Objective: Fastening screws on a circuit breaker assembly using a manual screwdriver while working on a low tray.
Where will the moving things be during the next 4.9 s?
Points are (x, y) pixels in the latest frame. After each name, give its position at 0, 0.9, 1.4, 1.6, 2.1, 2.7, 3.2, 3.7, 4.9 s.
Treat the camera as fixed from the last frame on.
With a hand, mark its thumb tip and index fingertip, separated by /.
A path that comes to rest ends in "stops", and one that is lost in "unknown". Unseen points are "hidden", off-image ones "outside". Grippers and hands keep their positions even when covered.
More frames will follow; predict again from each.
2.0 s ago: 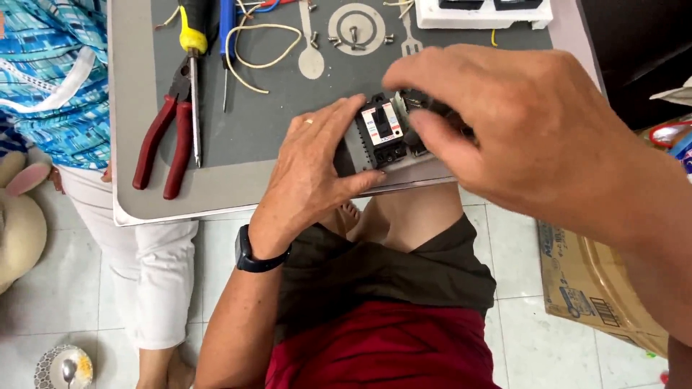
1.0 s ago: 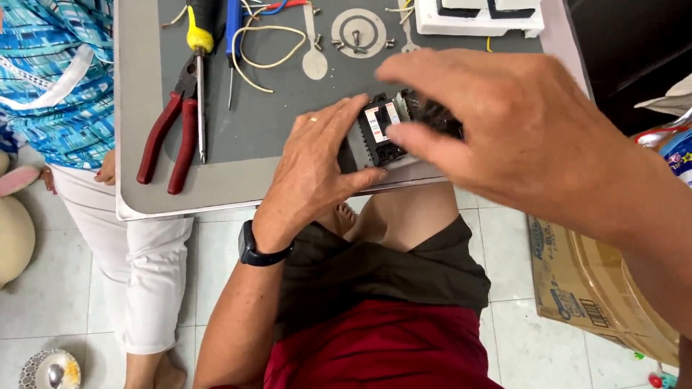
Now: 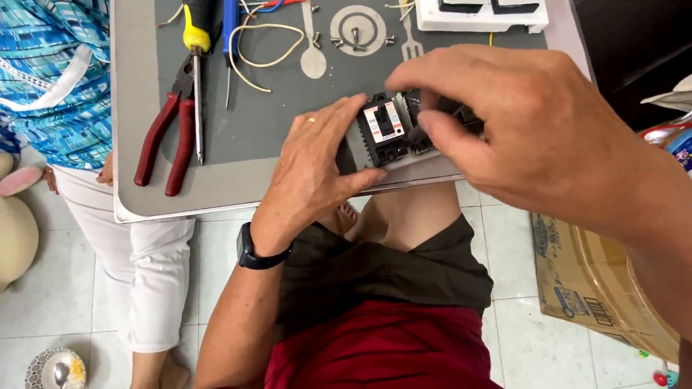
black precision screwdriver with blue cap: (447, 107) (453, 102) (481, 73) (477, 52) (481, 17) (571, 136) (546, 124) (508, 90) (469, 82)
left hand: (384, 174)/(362, 97) (385, 177)/(364, 100) (395, 162)/(370, 103) (400, 135)/(382, 82) (307, 25)/(285, 31) (296, 13)/(297, 14) (399, 178)/(378, 85) (401, 173)/(380, 95) (405, 165)/(383, 92)
right hand: (441, 104)/(398, 84) (445, 95)/(396, 67) (458, 70)/(415, 36) (458, 43)/(421, 3) outside/(484, 12) (603, 106)/(619, 75) (548, 95)/(552, 72) (500, 80)/(499, 68) (429, 59)/(445, 28)

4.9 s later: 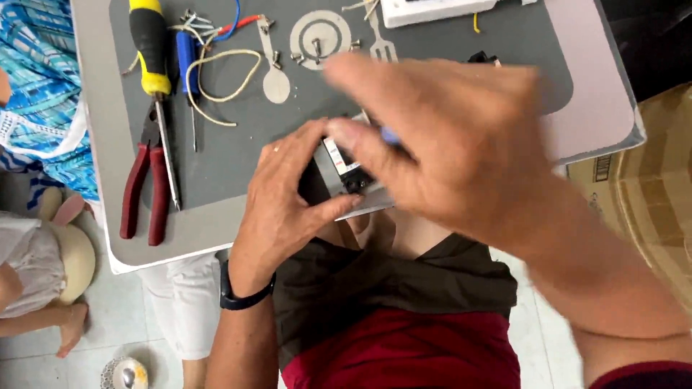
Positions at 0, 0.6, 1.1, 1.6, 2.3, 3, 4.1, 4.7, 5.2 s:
black precision screwdriver with blue cap: (381, 132) hidden hidden (391, 168) (402, 154) (417, 174) hidden hidden hidden
left hand: (359, 202)/(328, 122) (359, 202)/(323, 126) (358, 202)/(323, 127) (353, 204)/(319, 130) (350, 205)/(316, 131) (349, 206)/(317, 133) (349, 207)/(315, 133) (352, 205)/(318, 133) (354, 207)/(321, 134)
right hand: (325, 115)/(338, 75) (411, 120)/(364, 114) (396, 137)/(341, 136) (359, 158)/(348, 157) (394, 140)/(355, 136) (398, 160)/(342, 143) (350, 176)/(334, 139) (386, 175)/(329, 171) (399, 156)/(347, 154)

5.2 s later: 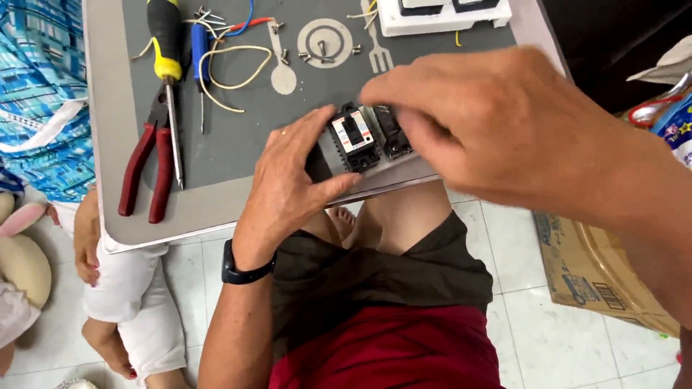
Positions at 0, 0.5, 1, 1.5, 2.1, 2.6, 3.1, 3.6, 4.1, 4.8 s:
right hand: (415, 105)/(373, 103) (390, 146)/(385, 70) (423, 118)/(386, 114) (402, 112)/(391, 111) (423, 119)/(371, 112) (408, 102)/(409, 106) (427, 118)/(369, 111) (395, 112)/(401, 107) (413, 104)/(376, 91) (425, 103)/(377, 85)

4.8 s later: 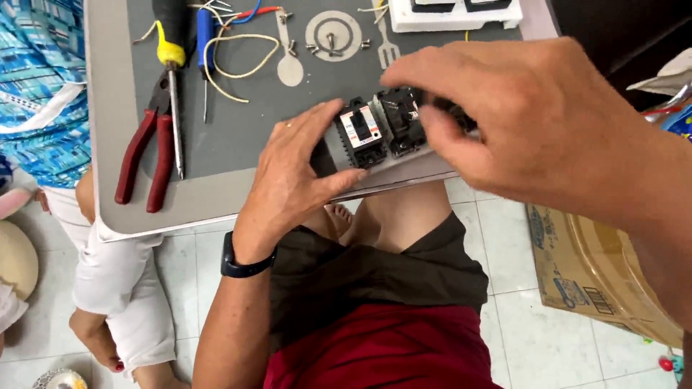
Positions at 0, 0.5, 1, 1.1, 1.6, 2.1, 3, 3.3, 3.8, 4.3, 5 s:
black precision screwdriver with blue cap: (443, 106) (440, 101) (441, 115) (443, 112) (450, 100) (449, 100) (448, 101) (448, 98) (446, 106) (449, 102) (454, 97)
right hand: (443, 97)/(394, 77) (405, 98)/(405, 84) (438, 111)/(379, 94) (426, 115)/(377, 90) (425, 102)/(419, 87) (451, 124)/(391, 115) (451, 93)/(414, 83) (444, 92)/(418, 76) (423, 105)/(408, 67) (446, 100)/(406, 72) (447, 99)/(402, 74)

